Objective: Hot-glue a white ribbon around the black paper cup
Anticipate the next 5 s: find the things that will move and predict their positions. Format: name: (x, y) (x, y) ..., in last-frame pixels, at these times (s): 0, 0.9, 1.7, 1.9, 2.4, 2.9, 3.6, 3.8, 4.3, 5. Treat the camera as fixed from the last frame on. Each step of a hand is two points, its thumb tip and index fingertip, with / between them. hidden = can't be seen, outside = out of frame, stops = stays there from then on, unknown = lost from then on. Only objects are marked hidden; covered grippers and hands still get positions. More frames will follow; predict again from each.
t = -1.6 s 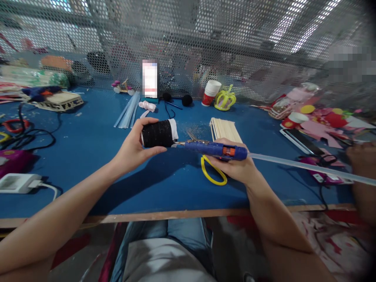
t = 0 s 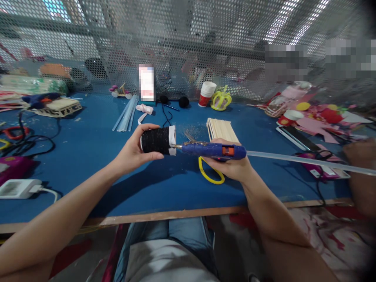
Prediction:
blue hot glue gun: (214, 150) (214, 152) (217, 149) (218, 148) (214, 149) (213, 149) (214, 145) (215, 145) (219, 145) (212, 145)

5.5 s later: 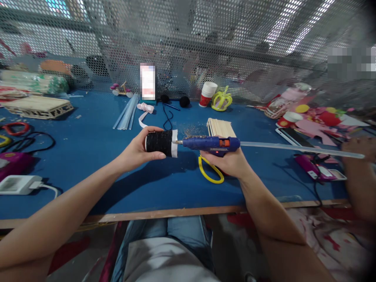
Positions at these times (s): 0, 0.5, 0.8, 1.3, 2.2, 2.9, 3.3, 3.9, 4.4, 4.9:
black paper cup with white ribbon rim: (162, 143) (160, 142) (161, 143) (161, 143) (163, 146) (170, 153) (173, 153) (172, 153) (169, 153) (169, 155)
blue hot glue gun: (212, 144) (210, 146) (210, 145) (212, 146) (212, 141) (229, 122) (219, 124) (222, 127) stops
left hand: (166, 157)/(162, 133) (165, 152)/(161, 133) (165, 154)/(162, 134) (166, 153)/(162, 134) (166, 158)/(163, 135) (159, 141)/(175, 149) (161, 158)/(174, 148) (175, 170)/(168, 145) (176, 169)/(171, 143) (168, 161)/(176, 152)
right hand: (202, 153)/(203, 149) (201, 156)/(201, 150) (201, 155)/(202, 148) (202, 155)/(202, 149) (202, 152)/(204, 155) (223, 126)/(225, 133) (218, 125)/(225, 134) (210, 127)/(210, 133) (178, 143)/(181, 150) (198, 133)/(191, 135)

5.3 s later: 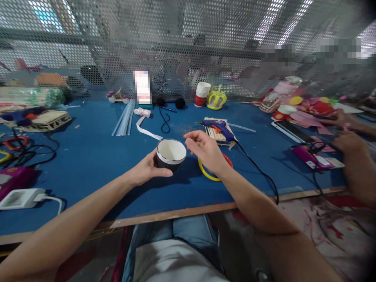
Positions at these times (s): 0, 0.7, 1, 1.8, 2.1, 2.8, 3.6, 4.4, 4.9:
black paper cup with white ribbon rim: (170, 156) (171, 158) (169, 157) (167, 157) (166, 151) (182, 104) (185, 111) (188, 131) (193, 146)
left hand: (174, 174)/(174, 146) (178, 175)/(174, 149) (178, 171)/(172, 150) (179, 171)/(169, 149) (174, 160)/(165, 144) (189, 112)/(180, 102) (189, 118)/(182, 104) (189, 136)/(196, 107) (195, 156)/(206, 125)
right hand: (186, 141)/(185, 138) (184, 153)/(174, 150) (178, 158)/(169, 152) (178, 160)/(177, 159) (192, 141)/(186, 140) (198, 148)/(193, 149) (197, 157)/(188, 157) (206, 139)/(209, 124) (200, 142)/(197, 146)

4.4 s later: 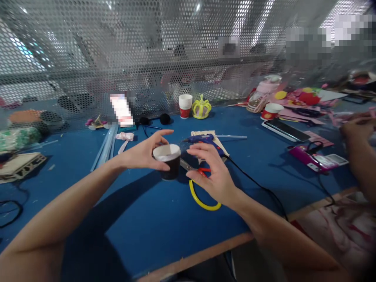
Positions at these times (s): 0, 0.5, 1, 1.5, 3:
black paper cup with white ribbon rim: (168, 161) (174, 182) (163, 133) stops
black yarn ball: (145, 121) (145, 121) (145, 121) (144, 113) (155, 121)
left hand: (168, 168)/(173, 131) (178, 193)/(187, 150) (168, 142)/(162, 117) (148, 118)/(146, 110) (149, 124)/(152, 123)
right hand: (186, 173)/(187, 155) (178, 181)/(178, 182) (183, 178)/(181, 166) (186, 177)/(181, 167) (182, 182)/(179, 171)

